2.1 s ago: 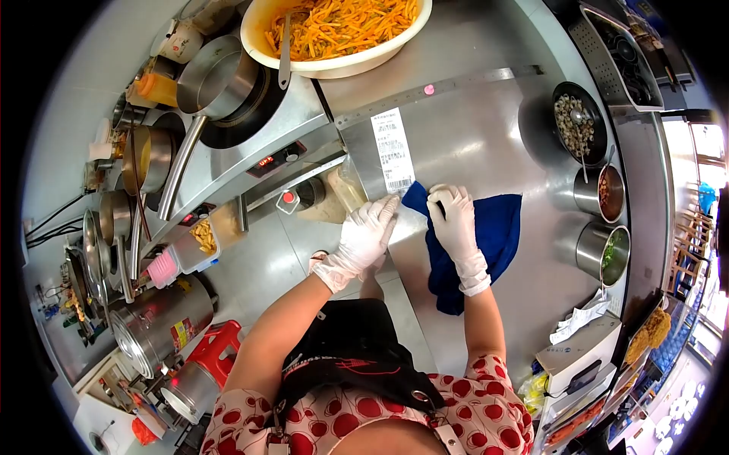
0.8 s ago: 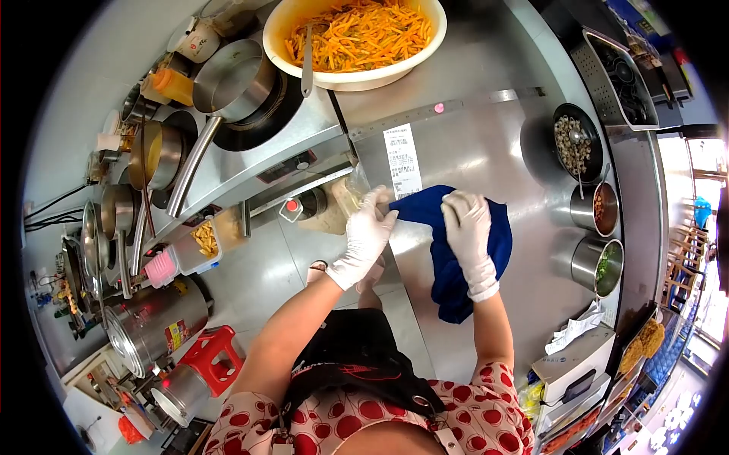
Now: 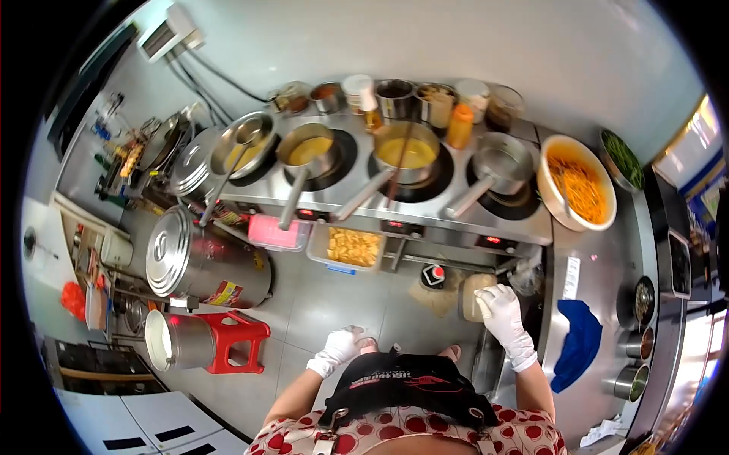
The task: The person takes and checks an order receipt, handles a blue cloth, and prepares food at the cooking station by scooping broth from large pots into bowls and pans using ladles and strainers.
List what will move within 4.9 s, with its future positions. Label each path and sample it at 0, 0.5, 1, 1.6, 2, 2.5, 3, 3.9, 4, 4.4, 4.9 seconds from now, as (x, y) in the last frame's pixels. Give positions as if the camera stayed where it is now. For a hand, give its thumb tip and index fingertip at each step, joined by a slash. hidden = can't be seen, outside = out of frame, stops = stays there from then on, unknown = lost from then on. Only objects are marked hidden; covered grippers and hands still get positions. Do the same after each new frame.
long-handled steel ladle: (231, 168) (231, 168) (231, 168) (231, 168) (231, 168) (231, 168) (231, 168) (231, 168) (231, 168) (236, 169) (255, 163)
left hand: (366, 342)/(361, 333) (264, 329)/(261, 326) (247, 305)/(246, 304) (278, 335)/(274, 336) (346, 336)/(343, 340) (367, 354)/(364, 357) (368, 361)/(360, 360) (239, 307)/(239, 308) (227, 281)/(229, 280) (213, 205)/(219, 207) (225, 169)/(235, 178)
right hand: (480, 302)/(480, 294) (282, 259)/(280, 255) (244, 222)/(248, 223) (515, 291)/(517, 287) (573, 312)/(576, 306) (569, 316)/(573, 307) (567, 318)/(571, 306) (238, 213)/(237, 217) (228, 206)/(226, 218) (215, 182)/(214, 189) (243, 206)/(252, 188)

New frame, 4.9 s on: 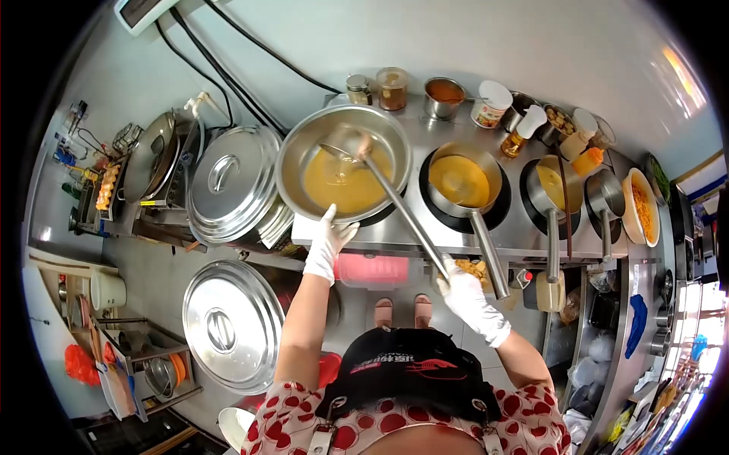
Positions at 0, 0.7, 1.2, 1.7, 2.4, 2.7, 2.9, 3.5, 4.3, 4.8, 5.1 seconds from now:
long-handled steel ladle: (393, 196) (401, 180) (414, 186) (484, 188) (519, 248) stops
wide steel basin: (344, 163) (342, 164) (342, 161) (344, 149) (388, 115) (405, 113) (414, 111) (430, 105) stops
left hand: (332, 205)/(340, 214) (339, 212)/(343, 206) (335, 210)/(335, 203) (325, 199)/(325, 192) (348, 167)/(349, 163) (365, 160)/(365, 155) (374, 158)/(373, 151) (388, 148)/(385, 141) (385, 144)/(382, 133) (394, 145)/(393, 133) (387, 143)/(386, 133)
right hand: (440, 281)/(446, 252) (462, 281)/(466, 250) (466, 281)/(473, 250) (507, 291)/(503, 273) (545, 318)/(533, 313) (544, 315)/(531, 308) (545, 311)/(532, 307) (545, 307)/(535, 308) (543, 307)/(535, 306) stops

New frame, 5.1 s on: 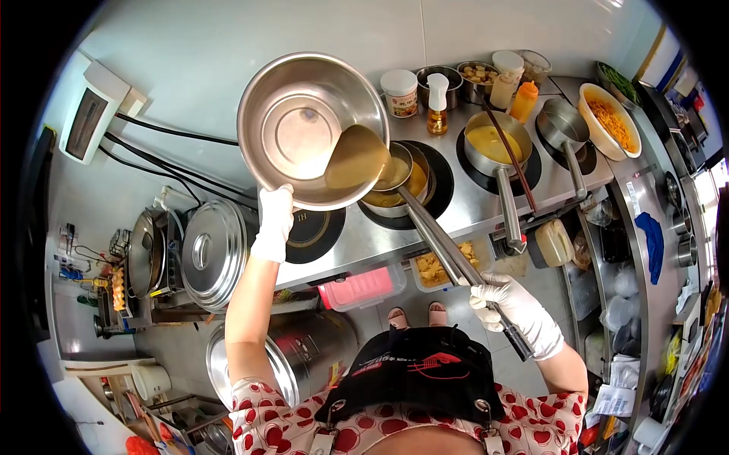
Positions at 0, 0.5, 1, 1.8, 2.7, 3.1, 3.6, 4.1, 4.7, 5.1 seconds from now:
wide steel basin: (313, 132) (315, 129) (316, 128) (316, 125) (316, 124) (316, 125) (306, 141) (264, 210) (250, 242) (252, 242)
left hand: (288, 186)/(288, 176) (289, 184)/(288, 175) (289, 182)/(288, 175) (287, 178)/(288, 174) (286, 181)/(286, 172) (286, 181)/(287, 172) (282, 197)/(283, 189) (255, 266)/(256, 261) (249, 299)/(250, 293) (251, 298)/(252, 292)

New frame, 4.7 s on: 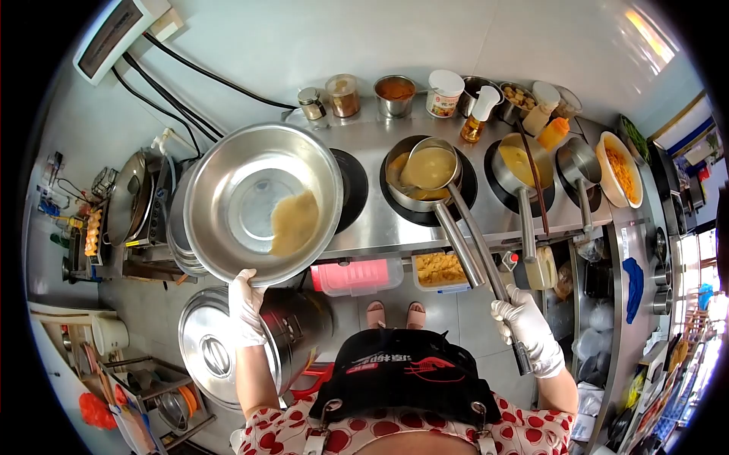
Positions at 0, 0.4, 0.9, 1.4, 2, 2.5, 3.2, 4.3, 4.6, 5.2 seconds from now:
long-handled steel ladle: (473, 230) (470, 229) (478, 223) (477, 213) (383, 198) (370, 215) (286, 169) (274, 160) (321, 204) (365, 197)
wide steel basin: (263, 205) (265, 205) (275, 202) (279, 201) (299, 188) (305, 186) stops
round steel stockpot lid: (178, 222) (178, 222) (178, 222) (178, 222) (178, 222) (178, 222) (190, 210) (200, 215) stops
left hand: (251, 269)/(252, 262) (253, 267)/(254, 261) (264, 260)/(265, 254) (271, 257)/(271, 249) (296, 234)/(297, 228) (237, 263)/(242, 266) (198, 205)/(195, 203) (194, 211)/(182, 208) (168, 274)/(160, 268) outside
right hand: (495, 304)/(496, 302) (491, 308)/(490, 303) (494, 307)/(504, 282) (500, 307)/(506, 281) (455, 291)/(437, 276) (436, 255)/(417, 257) (331, 198)/(331, 209) (303, 196)/(316, 197) (369, 246)/(365, 247) (416, 218)/(420, 199)

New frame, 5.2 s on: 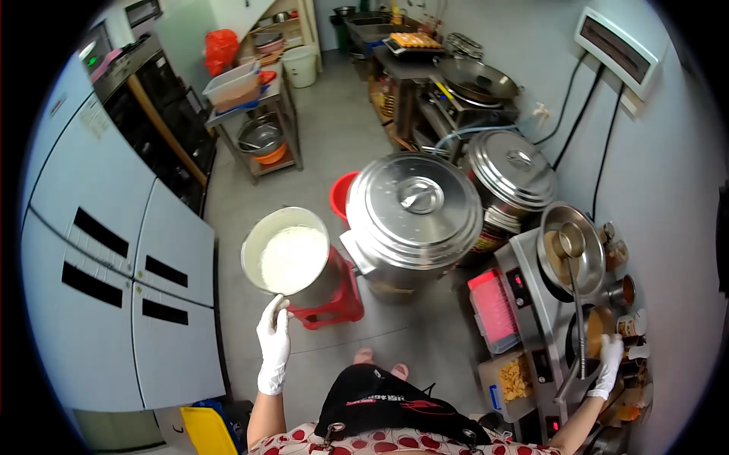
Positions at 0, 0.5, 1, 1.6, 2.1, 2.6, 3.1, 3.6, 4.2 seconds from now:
left hand: (284, 311)/(283, 297) (163, 360)/(163, 352) (137, 336)/(139, 330) (148, 271)/(155, 268) (231, 336)/(243, 335) outside outside outside (159, 306)/(166, 305)
right hand: (604, 333)/(608, 332) (383, 272)/(391, 261) (252, 228)/(259, 225) (303, 332)/(312, 338) outside outside outside unknown

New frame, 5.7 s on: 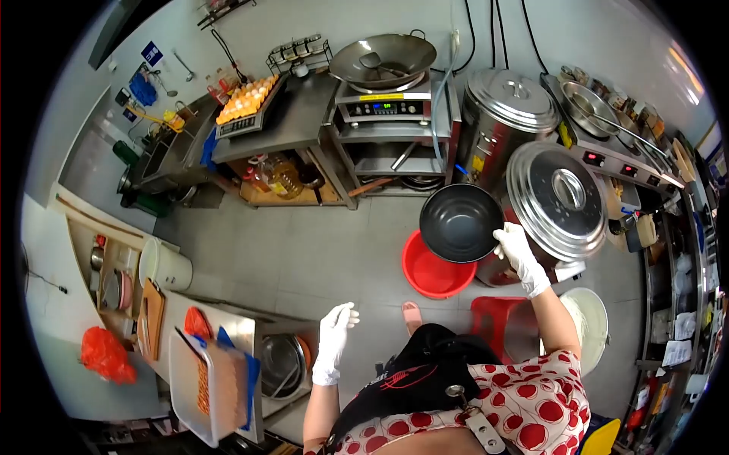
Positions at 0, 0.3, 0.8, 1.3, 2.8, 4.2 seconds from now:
black bowl: (461, 223) (419, 162) (332, 120) (300, 103) (312, 97) (312, 97)
round steel stockpot lid: (511, 98) (511, 98) (511, 98) (511, 98) (509, 99) (553, 68)
left hand: (347, 309)/(353, 304) (321, 222)/(328, 222) (279, 123)/(284, 124) (299, 103)/(303, 102) (475, 102)/(473, 102) (473, 101)/(471, 102)
right hand: (495, 232)/(494, 237) (452, 173)/(452, 177) (355, 129)/(354, 132) (314, 117)/(314, 122) (515, 89)/(521, 89) (552, 66)/(548, 67)

